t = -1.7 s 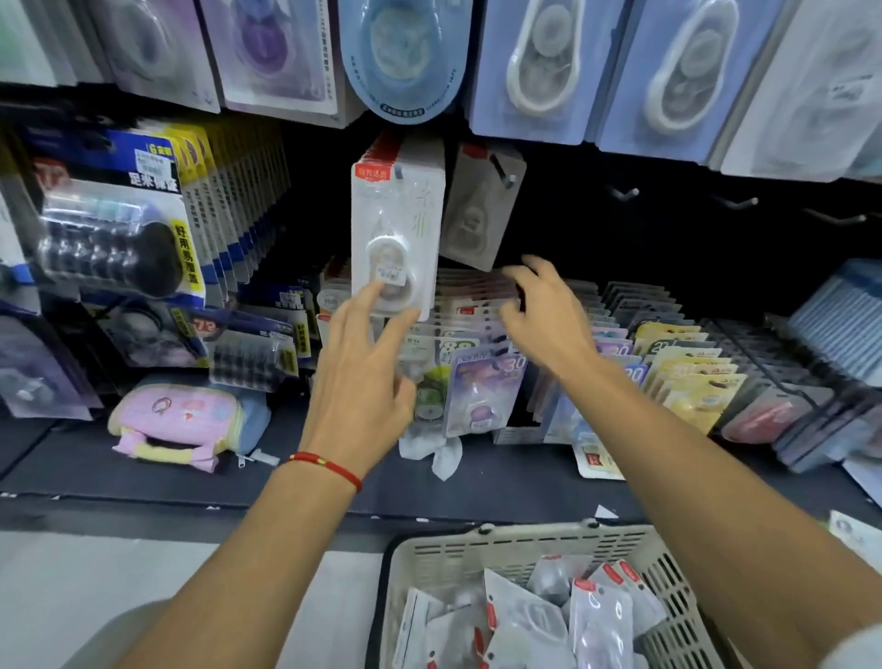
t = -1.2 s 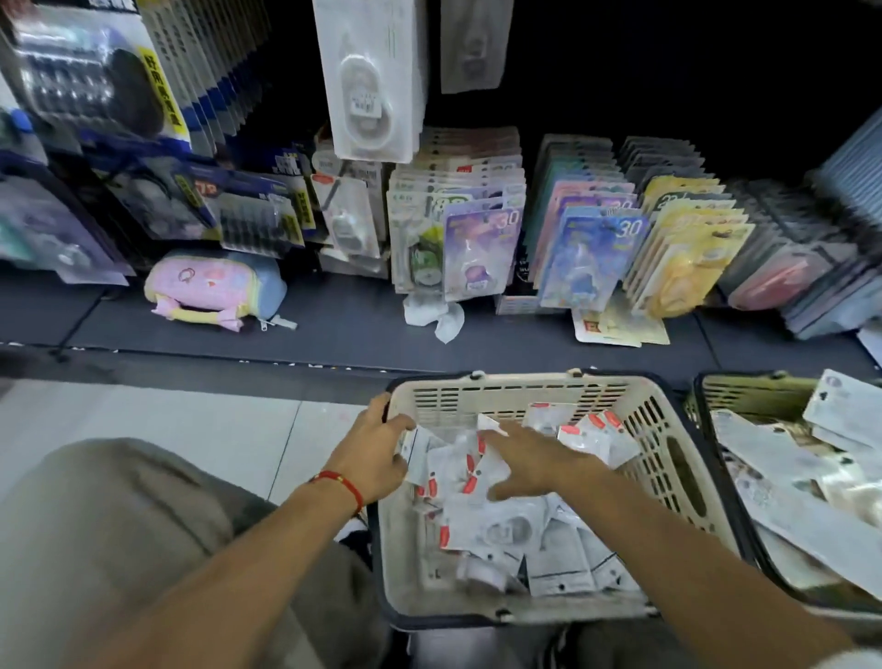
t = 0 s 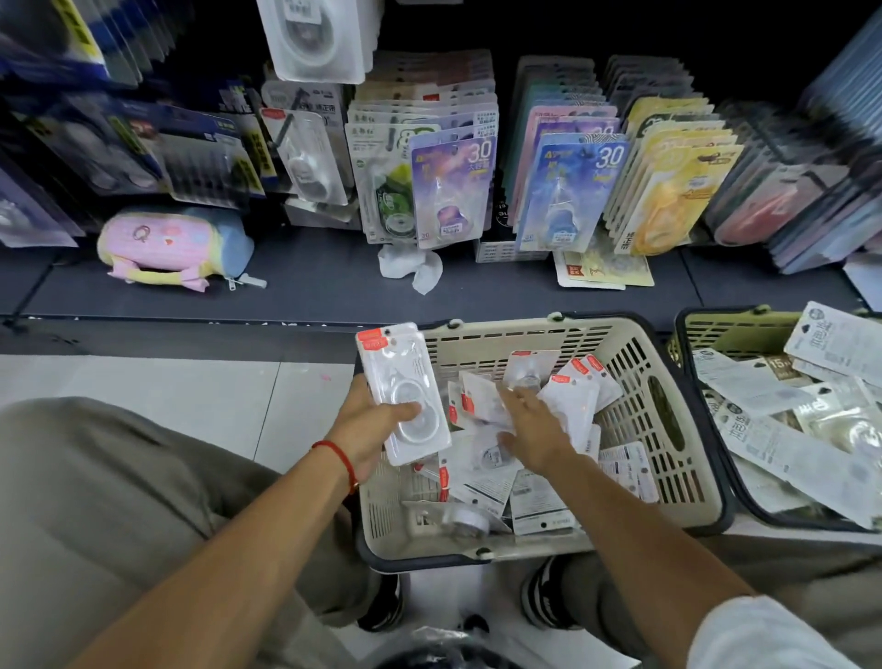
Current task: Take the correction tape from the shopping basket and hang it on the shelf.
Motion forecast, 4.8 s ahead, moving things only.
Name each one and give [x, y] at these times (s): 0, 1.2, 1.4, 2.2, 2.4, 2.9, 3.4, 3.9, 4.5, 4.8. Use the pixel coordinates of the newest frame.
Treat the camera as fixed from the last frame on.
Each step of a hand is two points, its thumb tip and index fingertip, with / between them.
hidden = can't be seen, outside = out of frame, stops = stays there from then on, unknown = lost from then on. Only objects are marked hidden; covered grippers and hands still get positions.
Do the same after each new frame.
white correction tape pack with red label: [402, 393] [372, 384] [375, 385] [335, 239] [293, 91] outside outside outside outside outside
white correction tape pack with red label: [485, 403] [408, 384] [409, 386] [364, 250] [316, 99] outside outside outside outside outside
white correction tape pack with red label: hidden [484, 400] [481, 400] [383, 236] [351, 107] outside outside outside outside outside
white correction tape pack with red label: hidden hidden hidden [432, 256] [441, 113] outside outside hidden hidden hidden
left hand: [419, 413]/[404, 375] [419, 389]/[386, 354] [421, 391]/[391, 356] [395, 259]/[359, 200] [374, 124]/[327, 41] outside [362, 11]/outside outside outside outside
right hand: [500, 439]/[499, 387] [490, 428]/[498, 390] [480, 423]/[490, 388] [428, 248]/[448, 201] [435, 102]/[469, 86] outside [380, 13]/[384, 3] outside outside outside/[397, 2]

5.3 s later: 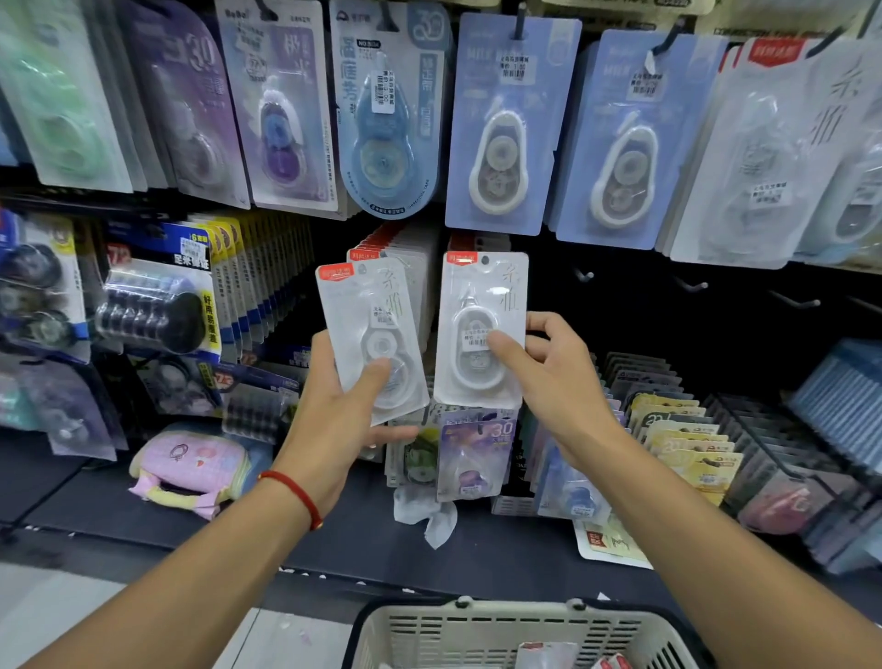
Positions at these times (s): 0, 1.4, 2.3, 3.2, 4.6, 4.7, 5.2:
white correction tape pack with red label: [372, 341] [475, 333] [477, 286] [472, 295] stops
left hand: [385, 356]/[372, 324] [439, 389]/[427, 339] [404, 420]/[403, 353] outside outside outside outside
right hand: [490, 332]/[504, 323] [490, 326]/[492, 336] [485, 360]/[468, 313] outside outside/[619, 646] [618, 659]/[610, 628] outside/[520, 650]

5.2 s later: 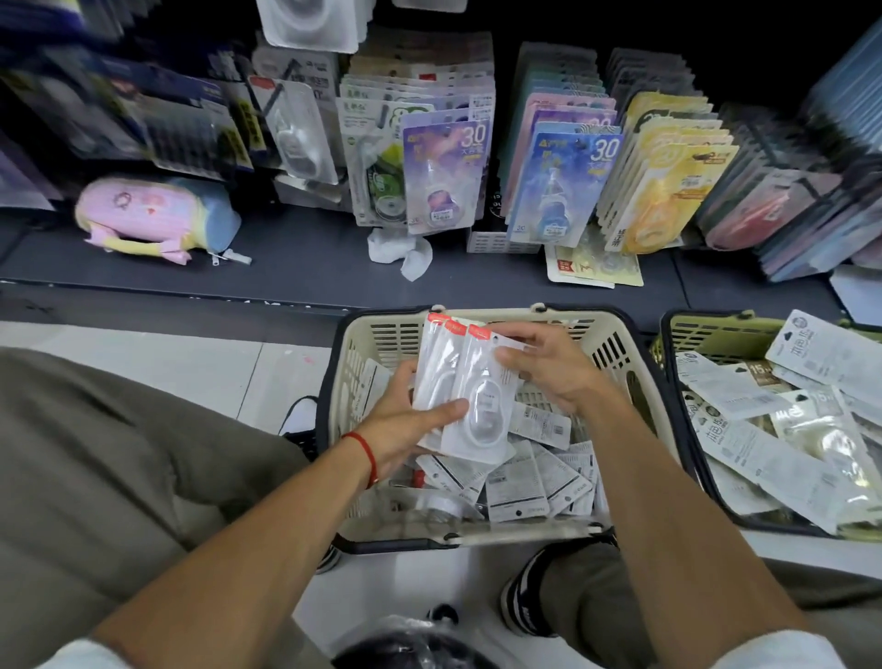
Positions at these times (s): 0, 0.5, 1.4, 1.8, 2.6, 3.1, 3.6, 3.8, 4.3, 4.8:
white correction tape pack with red label: [429, 370] [346, 333] [314, 89] outside outside outside outside outside outside outside
white correction tape pack with red label: [446, 379] [370, 344] [357, 106] outside outside outside outside outside outside outside
white correction tape pack with red label: [482, 395] [412, 347] [351, 36] outside outside outside outside outside hidden hidden
white correction tape pack with red label: hidden [451, 462] [445, 131] outside outside hidden hidden hidden hidden hidden
left hand: [471, 408]/[443, 363] [395, 358]/[367, 334] [380, 125]/[350, 92] outside outside outside outside outside outside outside
right hand: [493, 357]/[485, 333] [478, 483]/[458, 443] [450, 145]/[449, 124] outside outside outside outside outside outside outside

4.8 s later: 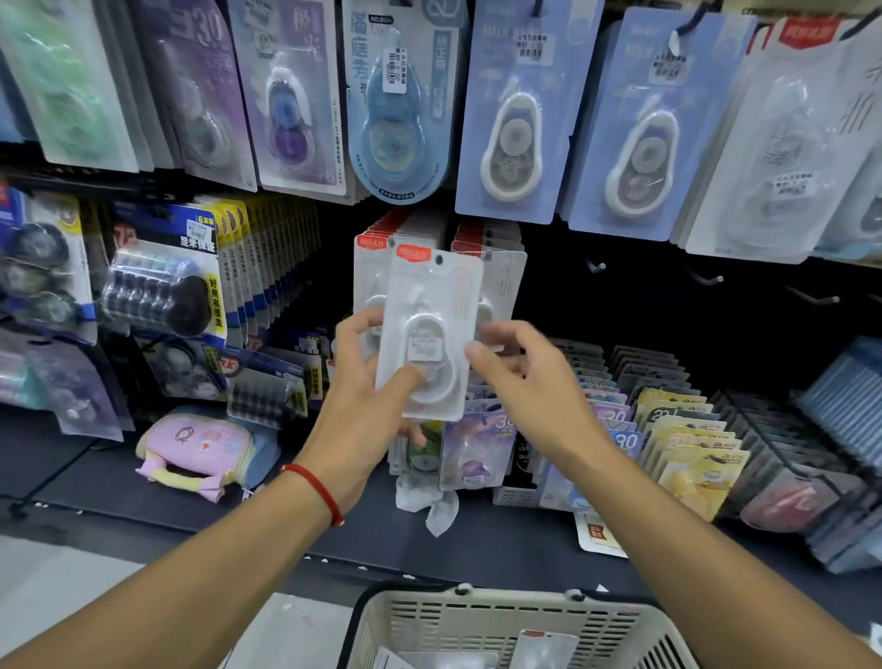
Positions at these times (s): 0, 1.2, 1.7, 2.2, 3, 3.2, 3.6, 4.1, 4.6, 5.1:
white correction tape pack with red label: [429, 332] [472, 326] [463, 296] [466, 298] [485, 379] stops
left hand: [425, 366]/[395, 315] [443, 396]/[443, 328] [403, 392]/[406, 323] [387, 416]/[399, 346] outside outside outside outside outside/[397, 644] outside/[402, 651]
right hand: [470, 345]/[478, 329] [494, 322]/[498, 312] [460, 377]/[458, 327] [481, 388]/[466, 343] outside outside outside outside outside outside

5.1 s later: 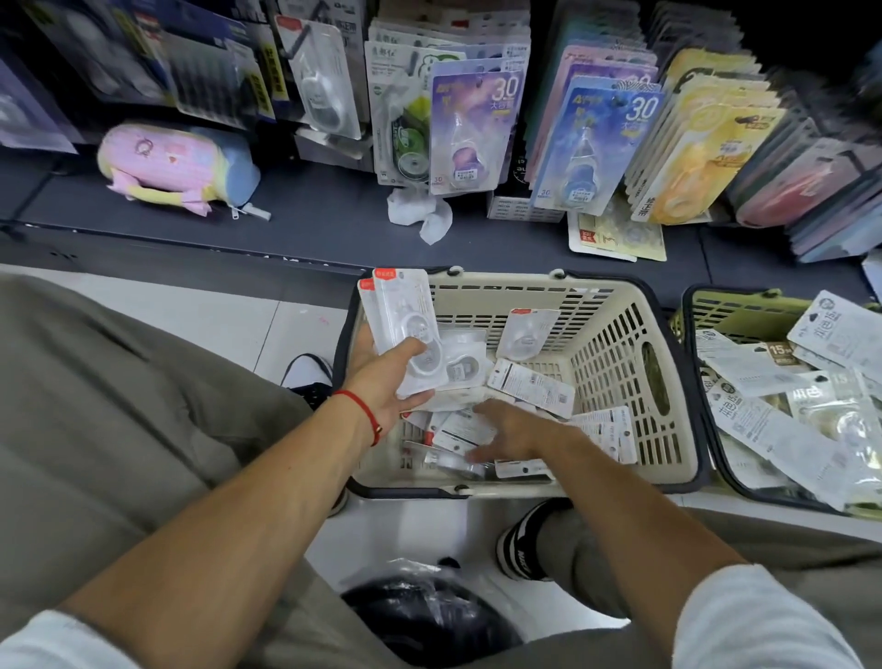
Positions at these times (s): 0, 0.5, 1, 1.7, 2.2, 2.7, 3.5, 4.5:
white correction tape pack with red label: [373, 328] [374, 324] [336, 308] [300, 307] [334, 151] outside outside outside
white correction tape pack with red label: [411, 331] [408, 328] [360, 310] [327, 307] [369, 141] outside outside outside
white correction tape pack with red label: [466, 428] [507, 365] [404, 327] [377, 321] [426, 167] outside outside outside
white correction tape pack with red label: hidden hidden hidden [428, 398] [507, 153] outside outside hidden
left hand: [428, 347]/[402, 310] [415, 346]/[400, 306] [401, 329]/[381, 304] [377, 324]/[347, 297] [429, 174]/[380, 127] outside outside outside
right hand: [471, 460]/[477, 412] [529, 318]/[519, 331] [445, 399]/[448, 383] [462, 398]/[444, 389] [524, 137]/[505, 166] outside outside outside

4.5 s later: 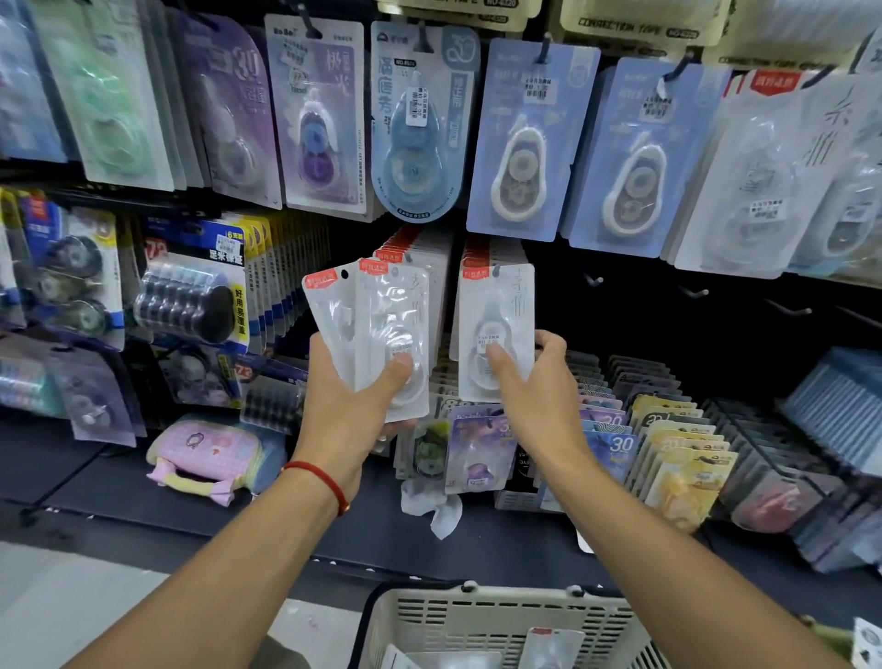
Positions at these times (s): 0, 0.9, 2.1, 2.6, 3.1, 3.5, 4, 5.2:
beige shopping basket: [524, 632] [524, 632] [524, 632] [524, 632] outside outside outside outside
white correction tape pack with red label: [332, 324] [381, 345] [557, 338] [579, 340] [561, 322] [561, 322] hidden hidden
white correction tape pack with red label: [393, 339] [489, 331] [493, 315] [481, 315] [473, 320] [473, 320] hidden hidden
left hand: [408, 354]/[364, 319] [409, 363]/[385, 333] [505, 397]/[505, 347] [503, 419]/[506, 360] [457, 621]/[467, 565] outside/[409, 613] outside/[462, 612] outside
right hand: [490, 346]/[523, 331] [498, 335]/[512, 338] [570, 372]/[579, 361] [595, 366]/[603, 364] [646, 611]/[645, 607] outside/[718, 661] outside outside

